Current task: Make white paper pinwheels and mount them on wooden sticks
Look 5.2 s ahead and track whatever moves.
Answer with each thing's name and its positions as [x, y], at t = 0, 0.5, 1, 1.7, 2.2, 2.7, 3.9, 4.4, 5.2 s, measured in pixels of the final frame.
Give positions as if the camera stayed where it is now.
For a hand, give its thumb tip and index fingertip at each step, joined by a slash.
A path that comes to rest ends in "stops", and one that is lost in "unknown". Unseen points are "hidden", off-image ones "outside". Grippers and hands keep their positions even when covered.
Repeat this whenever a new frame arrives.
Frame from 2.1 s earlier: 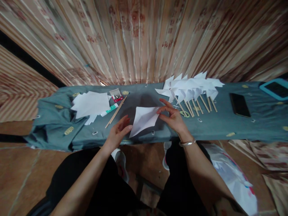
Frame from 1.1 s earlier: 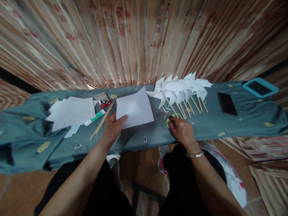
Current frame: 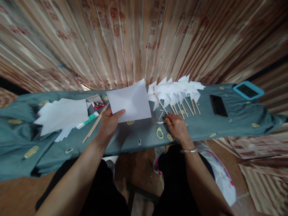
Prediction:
creased white paper square: [130, 103] [127, 98] [119, 95] [101, 90] [98, 92] [114, 96] [116, 97] stops
green-handled scissors: [161, 127] [161, 127] [156, 129] [135, 136] [135, 138] [135, 135] stops
left hand: [126, 110]/[124, 107] [127, 108]/[124, 104] [123, 107]/[120, 102] [110, 102]/[105, 96] [108, 104]/[105, 101] [122, 109]/[118, 104] [123, 110]/[119, 107] [122, 109]/[118, 106] [119, 108]/[117, 108]
right hand: [166, 118]/[164, 117] [159, 127]/[161, 121] [162, 134]/[157, 127] [137, 140]/[132, 136] [135, 140]/[128, 137] [132, 142]/[127, 136] [129, 140]/[126, 136] [130, 140]/[127, 135] [130, 140]/[128, 135]

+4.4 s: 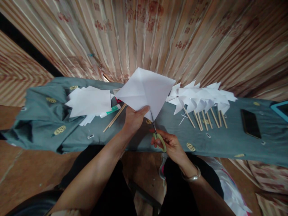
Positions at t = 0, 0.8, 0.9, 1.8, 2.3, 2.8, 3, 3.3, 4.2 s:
creased white paper square: [145, 92] [144, 94] [145, 94] [149, 98] [151, 98] [152, 97] [151, 98] [151, 99] [153, 99]
left hand: [151, 106]/[146, 102] [147, 104]/[144, 104] [147, 105]/[144, 105] [150, 108]/[148, 109] [151, 109]/[148, 111] [151, 109]/[148, 110] [151, 109]/[148, 110] [152, 110]/[148, 112] [153, 111]/[151, 111]

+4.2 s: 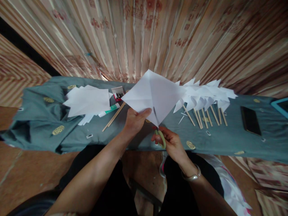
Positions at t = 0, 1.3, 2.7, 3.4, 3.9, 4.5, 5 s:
creased white paper square: [152, 97] [154, 100] [154, 101] [144, 93] [162, 113] [172, 112] [158, 106]
green-handled scissors: [159, 128] [160, 128] [160, 128] [160, 135] [190, 118] [191, 117] [179, 119]
left hand: [152, 109]/[150, 110] [153, 112]/[150, 114] [154, 113]/[152, 114] [145, 105]/[142, 104] [150, 118]/[150, 118] [154, 110]/[151, 106] [150, 105]/[147, 103]
right hand: [155, 135]/[152, 131] [155, 134]/[154, 136] [156, 134]/[156, 138] [159, 141]/[155, 137] [187, 120]/[180, 118] [179, 118]/[180, 118] [167, 121]/[171, 120]

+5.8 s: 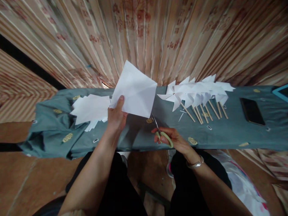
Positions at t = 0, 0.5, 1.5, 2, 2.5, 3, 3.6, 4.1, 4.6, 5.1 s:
creased white paper square: [135, 91] [139, 94] [140, 95] [139, 95] [143, 97] [144, 98] [146, 100] [146, 100] [148, 101] [149, 102]
left hand: [123, 95]/[122, 91] [128, 97]/[127, 95] [130, 98]/[130, 97] [129, 97]/[129, 97] [131, 99]/[132, 99] [133, 100]/[133, 99] [136, 102]/[136, 101] [137, 102]/[136, 101] [138, 102]/[137, 101] [140, 103]/[138, 102]
right hand: [159, 139]/[152, 134] [157, 140]/[150, 135] [155, 139]/[150, 135] [154, 138]/[150, 134] [154, 137]/[150, 133] [154, 136]/[150, 132] [155, 135]/[151, 131] stops

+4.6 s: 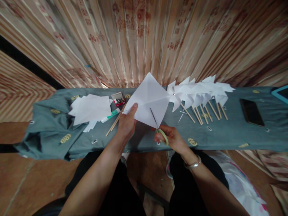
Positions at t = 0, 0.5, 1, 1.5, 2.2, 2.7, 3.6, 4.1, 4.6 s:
creased white paper square: [148, 101] [149, 102] [149, 102] [147, 101] [147, 109] [159, 130] [162, 110] [155, 106] [141, 96]
green-handled scissors: [158, 128] [159, 128] [159, 129] [158, 130] [193, 120] [182, 125] [183, 117] [178, 116] [163, 134]
left hand: [138, 103]/[137, 101] [140, 104]/[138, 102] [139, 104]/[138, 103] [138, 103]/[137, 102] [136, 106]/[136, 105] [153, 123]/[148, 121] [167, 127]/[162, 118] [159, 116]/[152, 110] [149, 106]/[141, 96]
right hand: [155, 135]/[153, 134] [154, 135]/[152, 133] [154, 136]/[153, 134] [156, 136]/[152, 135] [185, 126]/[182, 120] [173, 136]/[173, 126] [171, 119]/[174, 114] [166, 120]/[171, 116] [158, 142]/[157, 138]

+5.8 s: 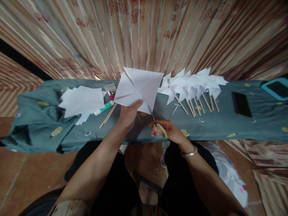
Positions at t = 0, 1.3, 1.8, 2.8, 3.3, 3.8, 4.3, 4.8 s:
creased white paper square: [139, 90] [138, 90] [140, 91] [142, 92] [145, 94] [145, 95] [147, 96] [148, 97]
left hand: [146, 100]/[138, 91] [144, 102]/[138, 95] [145, 103]/[139, 96] [146, 103]/[139, 93] [148, 105]/[143, 102] [149, 106]/[144, 104] [150, 107]/[145, 105] [151, 108]/[146, 106]

